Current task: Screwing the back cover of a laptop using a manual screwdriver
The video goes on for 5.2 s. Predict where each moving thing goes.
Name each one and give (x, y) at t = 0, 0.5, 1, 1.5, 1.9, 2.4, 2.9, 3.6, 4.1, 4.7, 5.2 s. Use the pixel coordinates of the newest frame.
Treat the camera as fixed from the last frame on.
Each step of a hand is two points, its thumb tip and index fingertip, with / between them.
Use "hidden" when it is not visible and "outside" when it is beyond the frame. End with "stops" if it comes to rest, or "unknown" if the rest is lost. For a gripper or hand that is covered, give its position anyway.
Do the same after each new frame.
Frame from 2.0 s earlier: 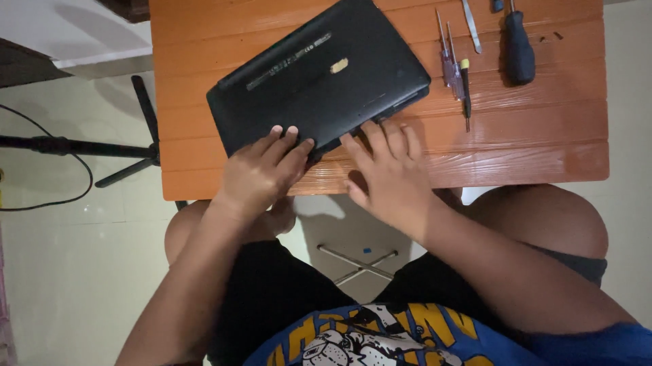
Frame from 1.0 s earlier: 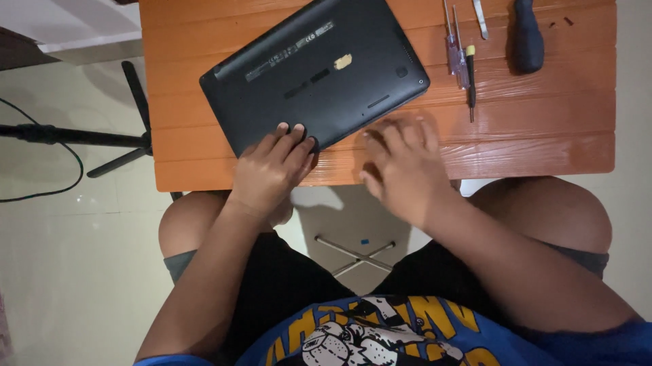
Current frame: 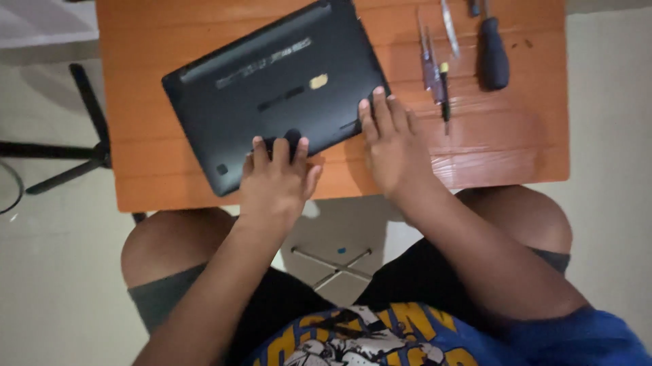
black laptop with back cover: (277, 95) (271, 94) (271, 94) (271, 94) (284, 96) (267, 102) (263, 106) (250, 111) (248, 108) (244, 112) (243, 113)
tiny black screw: (514, 45) (514, 45) hidden hidden hidden hidden (384, 121) (373, 112) (369, 111) (361, 115) (359, 111)
left hand: (316, 165)/(301, 141) (312, 139)/(293, 153) (303, 124)/(293, 138) (270, 88)/(283, 100) (352, 154)/(349, 109) (334, 153)/(333, 116) (346, 147)/(333, 92) (338, 95)/(310, 90) (335, 85)/(342, 69) (329, 86)/(339, 73) (336, 91)/(341, 78)
right hand: (372, 139)/(364, 104) (578, 39)/(566, 32) (528, 47)/(519, 44) (534, 50)/(522, 48) (392, 80)/(397, 84) (387, 82)/(391, 85) (387, 119)/(388, 117) (375, 105)/(378, 110) (370, 110)/(372, 110) (362, 114)/(363, 113) (365, 110)/(363, 118)

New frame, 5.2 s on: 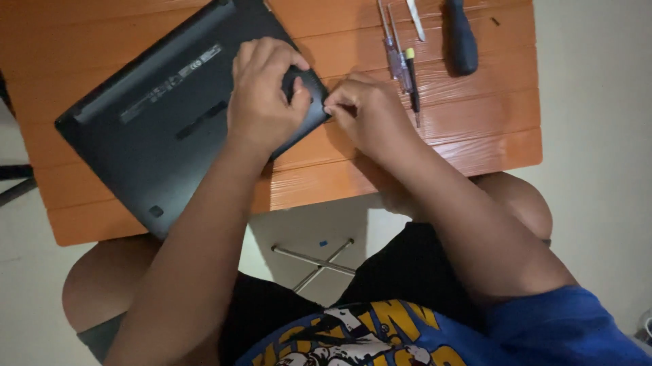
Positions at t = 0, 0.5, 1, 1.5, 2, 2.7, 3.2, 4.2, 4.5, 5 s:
left hand: (297, 85)/(301, 71) (294, 86)/(301, 73) (294, 86)/(300, 74) (295, 87)/(300, 75) (299, 90)/(302, 80) (329, 100)/(316, 71) (328, 100)/(316, 72) (327, 98)/(316, 72) (324, 99)/(315, 74) (317, 90)/(315, 72)
right hand: (332, 104)/(330, 114) (333, 107)/(328, 108) (332, 107)/(331, 110) (331, 107)/(331, 107) (339, 102)/(335, 102) (441, 31)/(439, 39) (433, 53)/(430, 54) (444, 56)/(438, 57) (426, 60)/(409, 42) (421, 68)/(422, 65)

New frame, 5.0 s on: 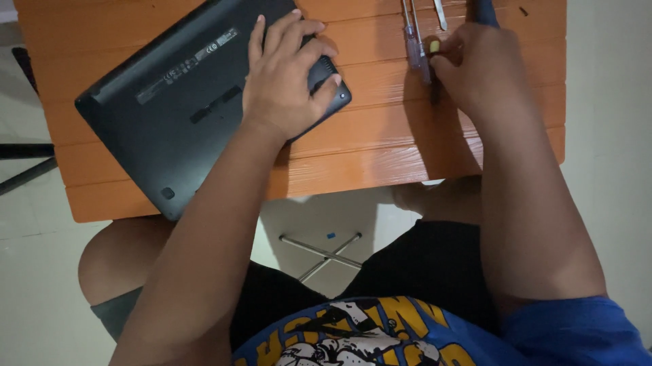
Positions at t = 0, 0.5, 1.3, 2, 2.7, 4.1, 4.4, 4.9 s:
small black screwdriver with yellow cap: (435, 75) (446, 77) (404, 52) (388, 73) (371, 80) (364, 95) (361, 93) (358, 91)
left hand: (333, 79)/(332, 60) (344, 89)/(330, 60) (330, 73)/(330, 60) (335, 74)/(333, 62) (334, 73)/(331, 62) (333, 74)/(331, 61) (334, 75)/(332, 62) (328, 64)/(333, 60)
right hand: (442, 59)/(442, 56) (449, 74)/(451, 85) (414, 41)/(418, 37) (389, 67)/(395, 66) (370, 78)/(374, 74) (360, 99)/(351, 91) (353, 101)/(356, 94) (346, 95)/(366, 98)

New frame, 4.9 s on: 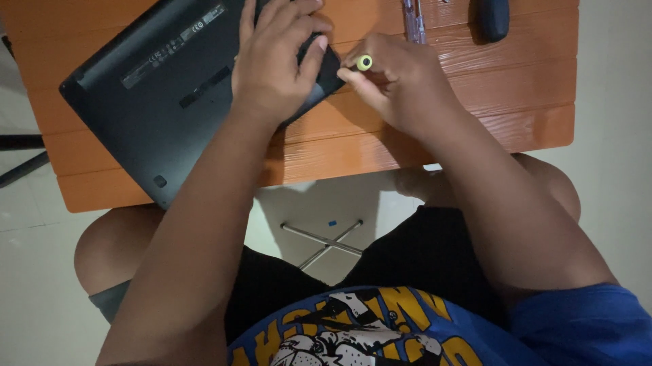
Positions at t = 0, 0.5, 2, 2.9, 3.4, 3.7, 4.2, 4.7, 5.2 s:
small black screwdriver with yellow cap: (354, 67) (354, 66) (357, 60) (361, 67) (366, 70) (367, 60) (368, 61) (368, 65) (367, 72)
left hand: (321, 38)/(327, 35) (349, 81)/(336, 65) (274, 23)/(286, 1) outside (361, 22)/(376, 15) (368, 73)/(382, 47) (362, 71)/(369, 48) (367, 67)/(377, 56) (364, 75)/(377, 64)
right hand: (341, 72)/(362, 74) (338, 68)/(369, 68) (346, 66)/(356, 63) (351, 71)/(350, 66) (351, 73)/(359, 67) (364, 71)/(377, 80) (353, 67)/(367, 73) (347, 75)/(346, 65) (350, 71)/(350, 65)

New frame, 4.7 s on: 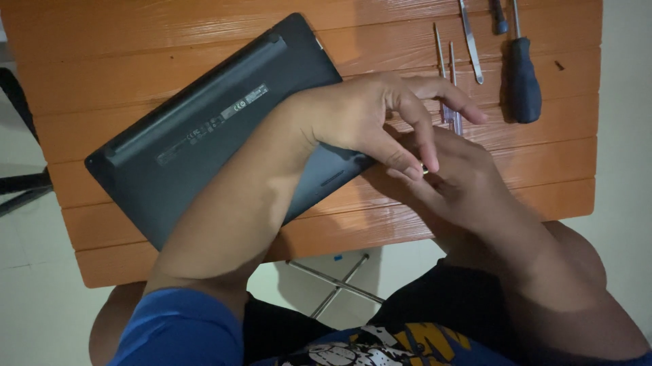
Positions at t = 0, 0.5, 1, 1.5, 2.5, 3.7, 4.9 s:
right hand: (391, 169)/(392, 161) (396, 167)/(394, 159) (391, 157)/(389, 160) (388, 167)/(387, 158) (385, 161)/(388, 160) (388, 155)/(382, 144) (390, 171)/(388, 156)

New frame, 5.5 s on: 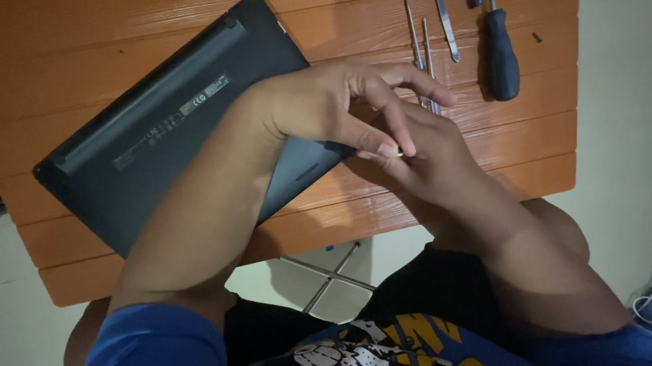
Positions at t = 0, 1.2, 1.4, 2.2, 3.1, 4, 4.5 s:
small black screwdriver with yellow cap: (394, 151) (376, 135) (425, 118) (392, 142) (348, 181) (446, 113) (399, 128)
right hand: (362, 148)/(363, 141) (378, 156)/(361, 133) (407, 124)/(389, 127) (375, 149)/(365, 142) (352, 177)/(338, 150) (432, 116)/(399, 131) (383, 138)/(375, 128)

